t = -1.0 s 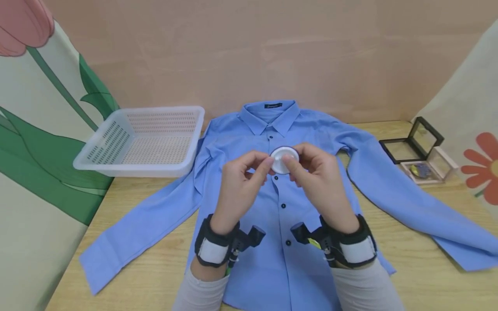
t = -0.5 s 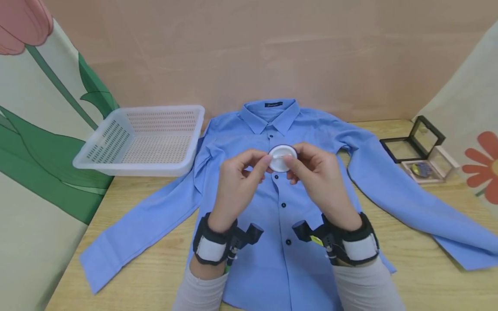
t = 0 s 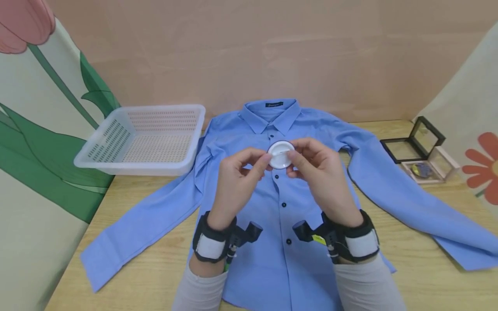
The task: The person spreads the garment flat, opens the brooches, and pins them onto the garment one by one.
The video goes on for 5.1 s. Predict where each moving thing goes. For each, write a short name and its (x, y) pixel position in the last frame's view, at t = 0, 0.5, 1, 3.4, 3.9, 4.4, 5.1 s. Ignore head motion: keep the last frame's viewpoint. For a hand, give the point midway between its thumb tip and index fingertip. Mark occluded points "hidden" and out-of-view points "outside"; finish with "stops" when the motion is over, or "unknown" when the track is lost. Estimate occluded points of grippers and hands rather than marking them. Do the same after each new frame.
round purple and yellow pin badge: (281, 155) (280, 154) (276, 150) (243, 135) (243, 139) stops
left hand: (284, 157) (283, 156) (285, 151) (259, 135) stops

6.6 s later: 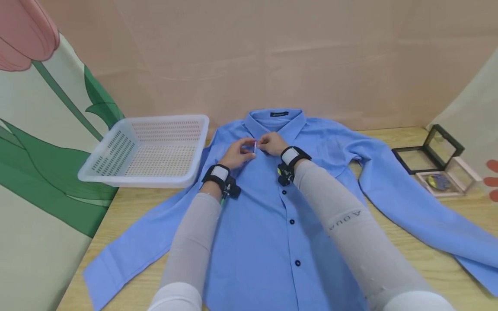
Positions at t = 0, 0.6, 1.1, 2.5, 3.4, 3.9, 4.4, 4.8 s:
left hand: (268, 146) (267, 145) (268, 146) (272, 150) (264, 158) (264, 162) (279, 205) (279, 209)
right hand: (271, 146) (270, 147) (270, 147) (288, 151) unknown

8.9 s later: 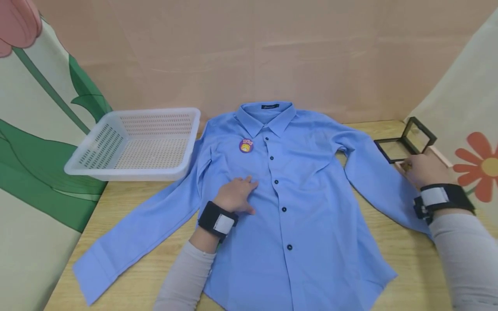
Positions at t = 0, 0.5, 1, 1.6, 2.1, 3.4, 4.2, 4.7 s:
round dark blue and yellow pin badge: hidden hidden hidden (371, 158) (341, 157) (283, 166) (275, 173) (277, 167)
right hand: (419, 168) (421, 171) (417, 172) (379, 155) (350, 154) (296, 163) (295, 171) (298, 165)

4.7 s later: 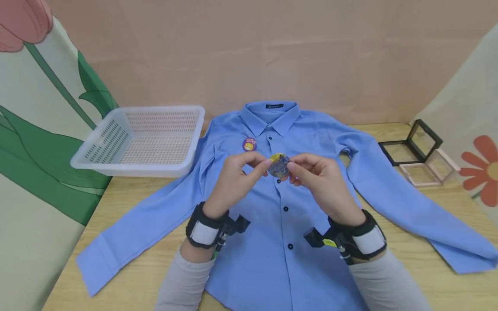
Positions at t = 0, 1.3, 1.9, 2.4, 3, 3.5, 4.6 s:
left hand: (283, 166) (294, 165) (286, 161) (286, 163) (288, 167) (288, 167) (288, 160)

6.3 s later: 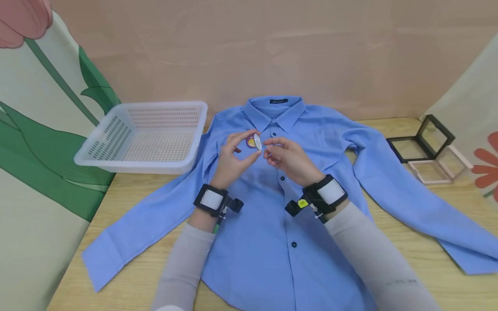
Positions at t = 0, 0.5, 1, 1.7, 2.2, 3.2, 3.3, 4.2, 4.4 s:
round dark blue and yellow pin badge: (258, 143) (246, 143) (246, 147) stops
left hand: (272, 141) (261, 142) (260, 146) stops
right hand: (278, 146) (270, 144) (268, 154) (271, 153) (269, 149) (267, 151) stops

